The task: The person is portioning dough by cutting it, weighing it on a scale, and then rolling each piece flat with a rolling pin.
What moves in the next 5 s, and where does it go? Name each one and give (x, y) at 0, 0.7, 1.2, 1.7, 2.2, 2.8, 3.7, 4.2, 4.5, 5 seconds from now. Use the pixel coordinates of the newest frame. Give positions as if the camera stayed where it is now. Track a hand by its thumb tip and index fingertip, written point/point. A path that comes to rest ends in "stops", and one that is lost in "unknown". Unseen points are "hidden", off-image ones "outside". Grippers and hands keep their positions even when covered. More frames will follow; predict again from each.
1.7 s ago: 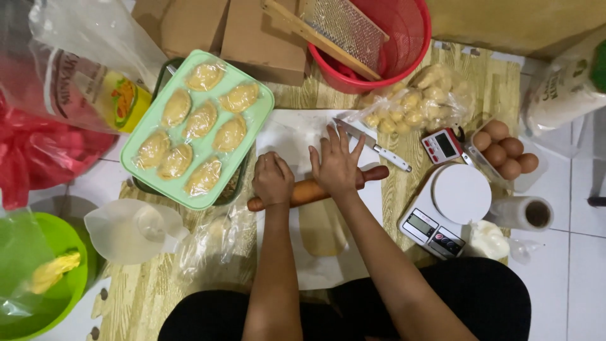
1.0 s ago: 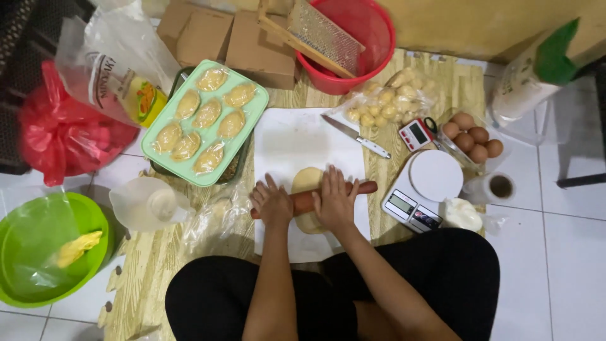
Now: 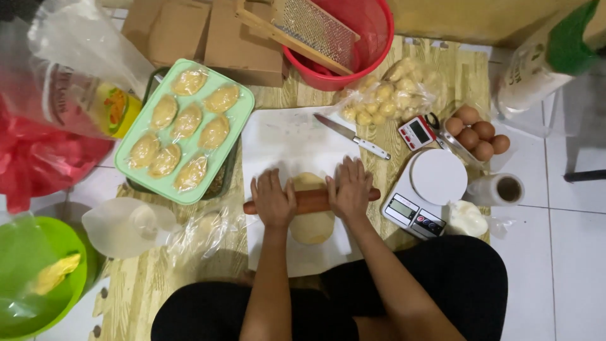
wooden rolling pin: (312, 201) (307, 168) (306, 199) (307, 212) (307, 178) (306, 181) (308, 214) (300, 194) (296, 187) (290, 176)
left hand: (292, 180)/(277, 171) (289, 126)/(276, 121) (286, 183)/(271, 175) (277, 206)/(265, 195) (275, 151)/(268, 145) (281, 167)/(265, 154) (271, 217)/(264, 211) (259, 188)/(249, 182) (258, 177)/(257, 171) (255, 155)/(254, 150)
right hand: (327, 177)/(339, 167) (325, 126)/(330, 126) (321, 184)/(328, 171) (323, 212)/(331, 192) (319, 147)/(330, 140) (322, 147)/(325, 145) (318, 212)/(318, 195) (298, 175)/(303, 167) (293, 164)/(299, 160) (283, 138)/(292, 141)

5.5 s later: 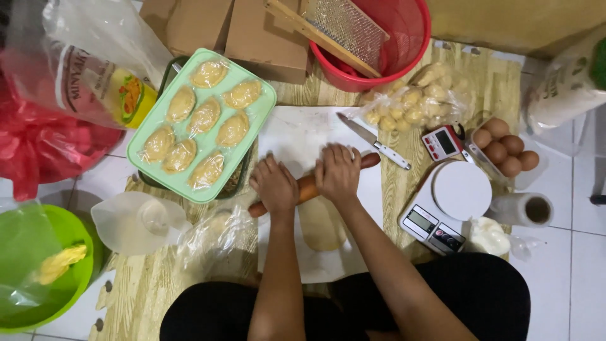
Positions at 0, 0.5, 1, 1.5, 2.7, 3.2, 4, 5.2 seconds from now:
wooden rolling pin: (314, 185) (324, 215) (325, 230) (330, 200) (326, 196) (326, 221) (329, 234) (334, 236)
left hand: (282, 162)/(272, 154) (303, 213)/(292, 208) (305, 225)/(292, 217) (309, 180)/(291, 169) (301, 169)/(289, 159) (302, 222)/(290, 212) (321, 244)/(300, 228) (319, 227)/(300, 211)
right hand: (316, 159)/(322, 150) (334, 221)/(346, 200) (358, 223)/(363, 214) (363, 172)/(360, 171) (352, 176)/(355, 168) (355, 243)/(365, 213) (342, 263)/(344, 252) (332, 241)/(349, 213)

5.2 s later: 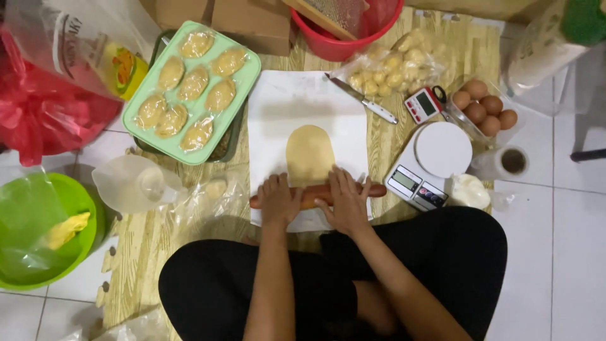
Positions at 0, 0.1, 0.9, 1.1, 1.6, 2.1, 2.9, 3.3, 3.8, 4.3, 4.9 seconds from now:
wooden rolling pin: (317, 196) (315, 194) (310, 175) (308, 186) (307, 204) (310, 213) (311, 170) (311, 169) (319, 186) (322, 199) (321, 210)
left hand: (303, 189)/(285, 177) (301, 177)/(284, 167) (282, 132)/(268, 123) (273, 153)/(261, 142) (258, 188)/(248, 168) (284, 192)/(277, 189) (280, 138)/(271, 128) (283, 129)/(263, 116) (297, 163)/(279, 152) (304, 188)/(287, 173) (300, 228)/(299, 200)
right hand: (314, 199)/(330, 173) (314, 187)/(331, 166) (320, 140)/(332, 128) (312, 163)/(326, 144) (305, 200)/(316, 178) (324, 223)/(315, 203) (317, 135)/(330, 122) (322, 127)/(336, 117) (333, 164)/(341, 145) (339, 186)/(350, 166) (335, 224)/(343, 200)

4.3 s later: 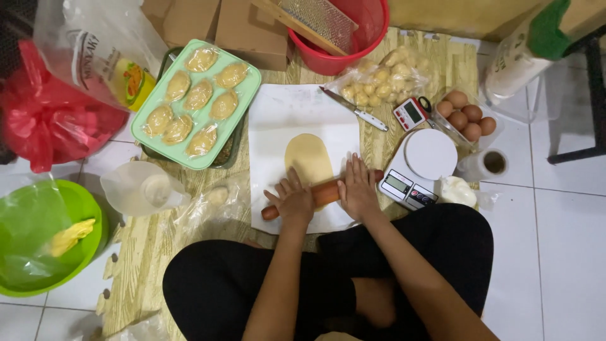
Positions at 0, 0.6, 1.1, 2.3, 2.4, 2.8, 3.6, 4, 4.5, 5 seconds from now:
wooden rolling pin: (322, 194) (321, 204) (314, 190) (316, 190) (318, 192) (320, 202) (322, 219) (315, 203) (313, 183) (309, 174)
left hand: (305, 183)/(289, 170) (301, 222)/(300, 196) (299, 179)/(282, 168) (301, 170)/(285, 159) (302, 174)/(287, 163) (310, 191)/(294, 179) (241, 198)/(229, 176) (269, 180)/(260, 174) (286, 171)/(273, 161) (274, 142)/(252, 134)
right hand: (338, 181)/(349, 163) (335, 217)/(342, 194) (326, 174)/(332, 161) (335, 168)/(339, 154) (335, 171)/(342, 155) (341, 190)/(352, 171) (336, 229)/(330, 204) (325, 215)/(321, 192) (310, 172)/(321, 151) (310, 143)/(322, 124)

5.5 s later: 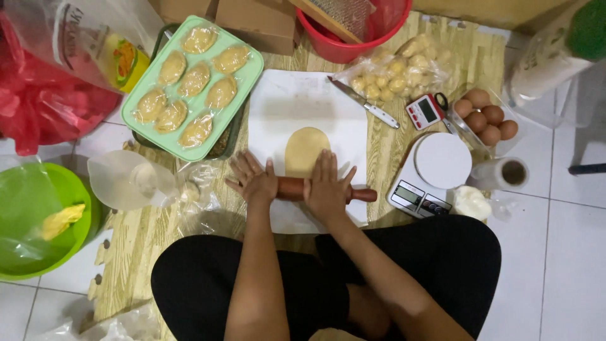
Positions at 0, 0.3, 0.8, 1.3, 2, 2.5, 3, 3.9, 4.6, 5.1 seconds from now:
wooden rolling pin: (311, 190) (308, 208) (312, 201) (313, 171) (305, 138) (306, 144) (310, 165) (311, 182) (318, 150) (315, 131)
left hand: (267, 158)/(244, 154) (262, 180)/(241, 178) (285, 190)/(276, 180) (282, 158)/(277, 150) (268, 110)/(261, 107) (278, 116)/(258, 104) (286, 153)/(271, 140) (298, 189)/(288, 173) (306, 123)/(289, 104) (307, 84)/(290, 70)
right hand: (307, 180)/(319, 157) (302, 217)/(311, 193) (319, 212)/(314, 193) (318, 167)/(332, 149) (306, 99)/(319, 91) (309, 112)/(323, 101) (318, 159)/(331, 136) (327, 192)/(339, 171) (327, 137)/(343, 119) (333, 96)/(350, 84)

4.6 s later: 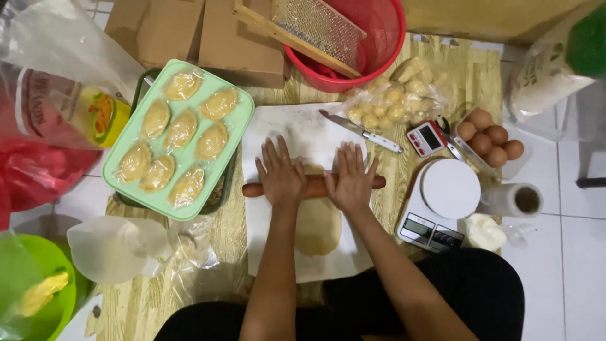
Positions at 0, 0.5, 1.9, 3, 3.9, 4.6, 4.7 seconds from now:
wooden rolling pin: (314, 186) (310, 165) (317, 214) (298, 166) (306, 193) (312, 217) (313, 215)
left hand: (299, 158)/(280, 139) (297, 116)/(277, 102) (311, 216)/(286, 210) (262, 134)/(253, 141) (290, 185)/(271, 171) (309, 221)/(289, 208) (310, 215)/(290, 204)
right hand: (323, 171)/(339, 151) (326, 128)/(342, 113) (318, 223)/(334, 196) (291, 132)/(304, 122) (312, 195)/(323, 171) (325, 220)/(339, 202) (326, 215)/(339, 200)

